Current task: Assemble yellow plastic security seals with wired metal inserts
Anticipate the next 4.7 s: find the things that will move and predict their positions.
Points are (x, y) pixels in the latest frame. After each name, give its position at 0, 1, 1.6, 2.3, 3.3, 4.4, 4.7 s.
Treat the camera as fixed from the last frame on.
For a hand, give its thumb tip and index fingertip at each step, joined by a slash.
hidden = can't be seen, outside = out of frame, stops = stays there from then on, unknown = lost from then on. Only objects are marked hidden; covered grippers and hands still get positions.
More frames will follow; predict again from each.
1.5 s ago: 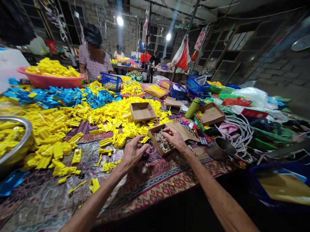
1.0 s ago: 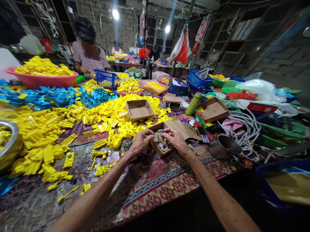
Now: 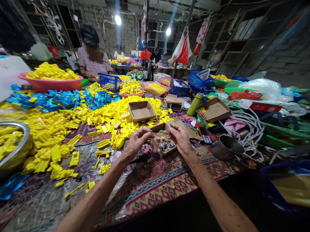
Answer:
small wired metal insert with yellow tip: (162, 139) (155, 145) (154, 146) (154, 149) (151, 151) (148, 152) (147, 153)
left hand: (152, 134)/(152, 133) (146, 140)/(146, 139) (143, 142)/(143, 140) (155, 151)/(155, 146) (149, 148)/(151, 146) (145, 151)/(147, 153) (143, 153)/(147, 155)
right hand: (168, 128)/(171, 128) (158, 136)/(159, 135) (160, 135)/(161, 134) (156, 137)/(158, 134) (154, 146)/(153, 149) (152, 148)/(152, 151) (152, 148)/(152, 152)

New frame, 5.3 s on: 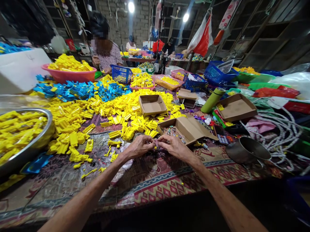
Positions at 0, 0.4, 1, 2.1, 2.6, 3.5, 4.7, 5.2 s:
small wired metal insert with yellow tip: (155, 148) (154, 148) (154, 149) (145, 161) (138, 168) (123, 172) (124, 179) (126, 176)
left hand: (154, 145)/(155, 149) (152, 144)/(154, 147) (150, 147)/(153, 148) (143, 149)/(143, 155) (138, 158)/(138, 165) (120, 163)/(119, 169) (119, 163)/(116, 172) (115, 161)/(114, 166)
right hand: (159, 143)/(156, 143) (157, 145)/(156, 147) (157, 143)/(158, 146) (147, 160)/(146, 157) (139, 165)/(139, 164) (124, 170)/(124, 165) (124, 164)/(124, 168) (135, 170)/(136, 173)

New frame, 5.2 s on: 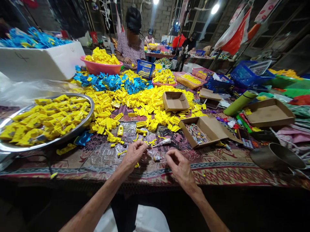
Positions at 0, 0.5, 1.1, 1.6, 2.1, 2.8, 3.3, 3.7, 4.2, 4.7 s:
small wired metal insert with yellow tip: (157, 159) (156, 158) (157, 166) (156, 168) (155, 168) (151, 174) (152, 173) (152, 173) (155, 170) (158, 171)
left hand: (150, 144)/(148, 149) (150, 144)/(147, 148) (147, 152)/(147, 147) (145, 157)/(142, 152) (152, 163)/(152, 168) (149, 165)/(150, 167) (150, 163)/(150, 167) (150, 164)/(149, 170) (150, 167)/(150, 169) (148, 159)/(150, 157)
right hand: (166, 155)/(166, 158) (158, 161)/(155, 159) (155, 168)/(154, 161) (156, 172)/(153, 162) (153, 171)/(152, 163) (151, 174)/(147, 165) (152, 172)/(151, 167) (152, 172)/(152, 170) (153, 170)/(155, 163) (156, 173)/(157, 164)

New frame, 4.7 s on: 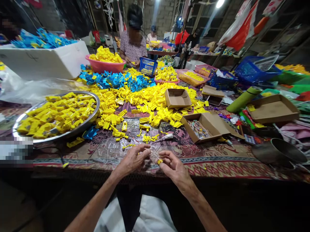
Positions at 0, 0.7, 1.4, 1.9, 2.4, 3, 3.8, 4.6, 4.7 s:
small wired metal insert with yellow tip: (160, 163) (157, 157) (175, 159) (186, 160) stops
small wired metal insert with yellow tip: hidden hidden hidden hidden hidden hidden (203, 127) (210, 128) (211, 128)
left hand: (152, 151)/(153, 150) (159, 152)/(160, 153) (165, 150)/(163, 149) (161, 151)/(159, 151) (160, 151)/(159, 153) (161, 151)/(159, 152) (162, 150)/(158, 152) (164, 151)/(161, 151) (170, 149)/(167, 149)
right hand: (159, 164)/(160, 156) (158, 159)/(158, 148) (181, 149)/(180, 152) (195, 116)/(197, 114) (194, 121)/(195, 118) (196, 120)/(195, 118) (203, 117)/(203, 119) (218, 117)/(216, 119) (219, 118)/(217, 120)

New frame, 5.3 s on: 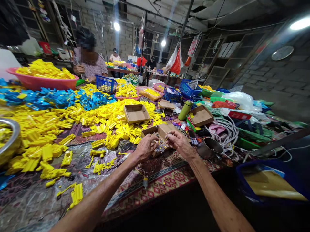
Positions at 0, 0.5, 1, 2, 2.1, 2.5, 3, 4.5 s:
left hand: (157, 145)/(160, 142) (160, 142)/(161, 143) (161, 142)/(160, 145) (162, 140)/(159, 145) (161, 139)/(158, 143) (159, 137)/(156, 142) (158, 137)/(156, 141) (159, 143)/(157, 147)
right hand: (168, 135)/(168, 136) (168, 132)/(168, 132) (168, 131)/(169, 132) (165, 137)/(165, 136) (165, 136)/(165, 136) (168, 134)/(169, 134) (164, 136)/(166, 136) (161, 135)/(164, 135)

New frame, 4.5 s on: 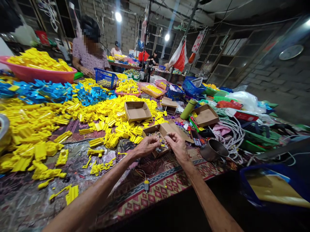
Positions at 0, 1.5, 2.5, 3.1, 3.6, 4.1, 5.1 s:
small wired metal insert with yellow tip: (163, 146) (166, 163) (108, 180) (100, 181) (94, 198) (107, 199) (101, 208)
left hand: (162, 144)/(159, 148) (157, 141)/(157, 138) (105, 168)/(117, 160) (101, 169)/(109, 160) (98, 163)/(104, 162) (88, 176)/(97, 179) (82, 184)/(86, 185)
right hand: (164, 136)/(167, 135) (173, 145)/(174, 141) (105, 169)/(112, 159) (104, 168)/(96, 156) (110, 188)/(113, 176) (102, 204)/(105, 190) (95, 215)/(98, 198)

